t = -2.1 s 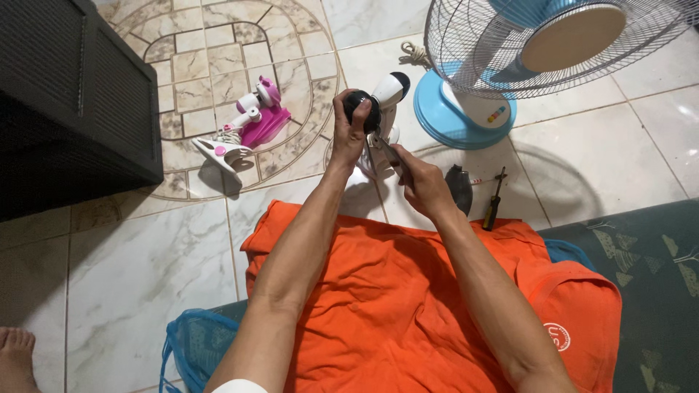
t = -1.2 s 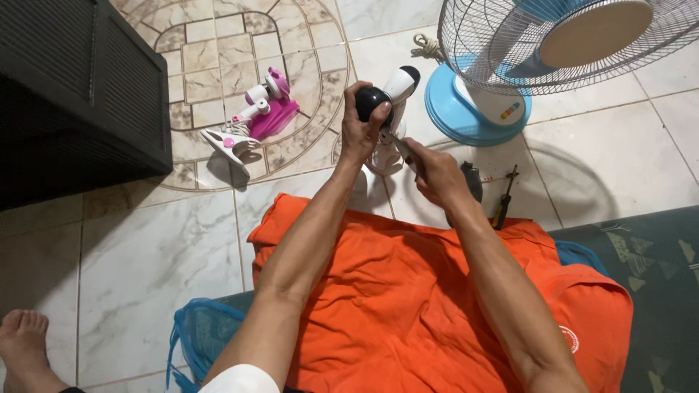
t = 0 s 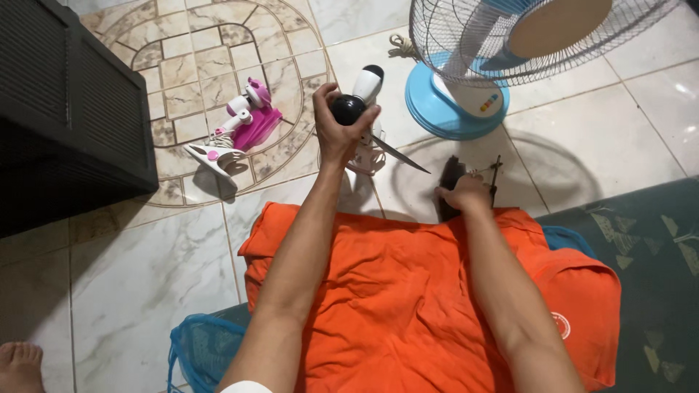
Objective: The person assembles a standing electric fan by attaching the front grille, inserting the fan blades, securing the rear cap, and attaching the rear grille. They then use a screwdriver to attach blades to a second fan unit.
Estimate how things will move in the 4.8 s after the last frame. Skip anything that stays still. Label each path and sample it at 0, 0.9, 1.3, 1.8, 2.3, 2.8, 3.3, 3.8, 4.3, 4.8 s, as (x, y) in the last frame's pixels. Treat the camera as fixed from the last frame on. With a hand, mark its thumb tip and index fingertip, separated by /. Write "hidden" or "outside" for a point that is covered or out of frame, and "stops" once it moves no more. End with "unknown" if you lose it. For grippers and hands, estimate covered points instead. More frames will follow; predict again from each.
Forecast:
small white fan with black hub: (357, 109) (356, 105) (361, 107) (362, 106) (360, 112) (359, 106) (362, 104) (366, 107) (365, 99) (366, 96)
gray translucent fan blade: (399, 155) hidden hidden hidden hidden hidden hidden hidden (313, 73) (310, 45)
gray translucent fan blade: (450, 180) (387, 135) (390, 143) (400, 151) (400, 154) (381, 153) (378, 160) hidden hidden hidden
gray translucent fan blade: hidden hidden hidden (439, 192) (434, 185) (418, 120) (389, 138) (389, 140) (398, 157) (377, 152)
gray translucent fan blade: hidden hidden hidden hidden (414, 203) (414, 203) (414, 203) (414, 203) (419, 192) (391, 130)
left hand: (375, 112)/(337, 88) (366, 128)/(335, 82) (367, 129)/(346, 87) (367, 132)/(340, 77) (344, 105)/(327, 93) (358, 108)/(328, 80) (368, 127)/(343, 79) (367, 130)/(356, 85) (366, 118)/(332, 87) (365, 123)/(340, 80)
right hand: (437, 188)/(471, 175) (406, 146)/(399, 129) (411, 149)/(393, 132) (450, 136)/(449, 144) (435, 193)/(455, 182) (440, 135)/(435, 117) (405, 145)/(394, 131) (400, 144)/(392, 129) (428, 188)/(438, 180) (423, 140)/(409, 118)

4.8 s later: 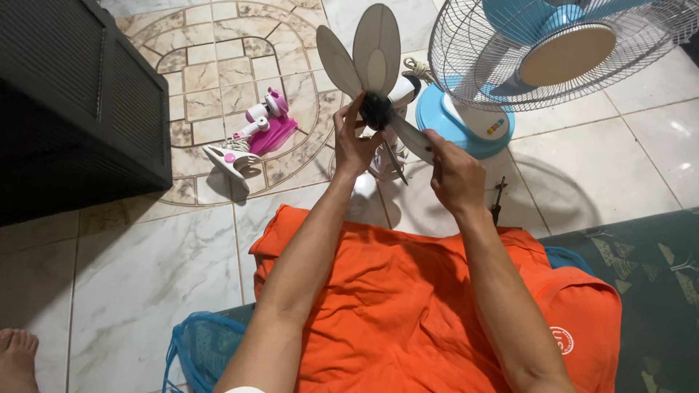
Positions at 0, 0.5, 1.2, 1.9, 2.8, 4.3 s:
gray translucent fan blade: (339, 61) (337, 66) (339, 60) (355, 54) (348, 61) (346, 69)
gray translucent fan blade: (413, 139) (403, 152) (399, 147) (418, 164) stops
left hand: (383, 135)/(363, 94) (379, 133)/(356, 95) (381, 133)/(363, 96) (384, 125)/(368, 97) (383, 124)/(365, 99) (358, 162)/(360, 162)
right hand: (438, 152)/(427, 131) (428, 160)/(413, 142) (422, 161)/(407, 140) (422, 99)/(429, 75) (454, 146)/(459, 132) (478, 209)/(504, 203)

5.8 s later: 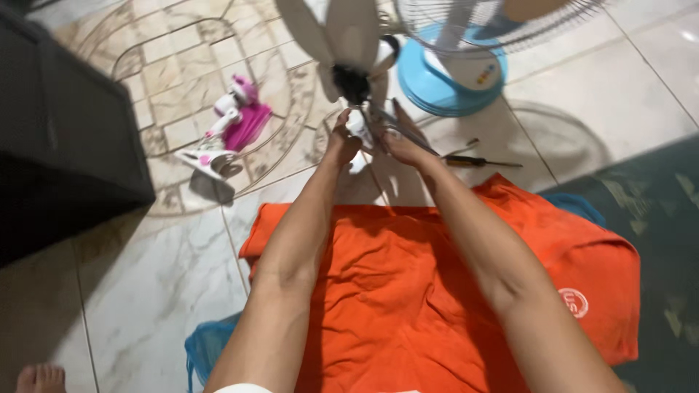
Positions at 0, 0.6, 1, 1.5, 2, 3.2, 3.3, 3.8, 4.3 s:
small white fan with black hub: (358, 87) (376, 69) (380, 67) (382, 62) (374, 70) (321, 66) (317, 38) outside outside
gray translucent fan blade: (305, 29) (303, 12) (304, 25) (315, 22) (302, 37) (227, 12) outside outside outside
gray translucent fan blade: (329, 83) (335, 68) (340, 78) (346, 78) (341, 81) hidden hidden outside outside
gray translucent fan blade: (368, 129) (395, 97) (398, 94) (405, 95) (405, 92) hidden hidden hidden hidden
gray translucent fan blade: (404, 131) (446, 82) (457, 67) (455, 61) (446, 74) (378, 93) (378, 79) (418, 5) (426, 1)
large blue and white fan with wire grille: (491, 22) (491, 22) (491, 22) (491, 22) (518, 7) (479, 35) (487, 24) (531, 13) (546, 16)
left hand: (366, 139)/(354, 107) (377, 122)/(367, 97) (383, 121)/(359, 101) (398, 119)/(377, 103) (404, 95)/(378, 82) (369, 76)/(375, 71) (367, 61)/(373, 55) (404, 11)/(406, 6) (421, 9)/outside
right hand: (384, 138)/(394, 98) (400, 98)/(398, 77) (432, 103)/(436, 75) (483, 109)/(515, 85) (560, 38)/(550, 30) (558, 82)/(566, 55) (563, 76)/(570, 47) (575, 79)/(553, 68) (579, 89)/(563, 76)

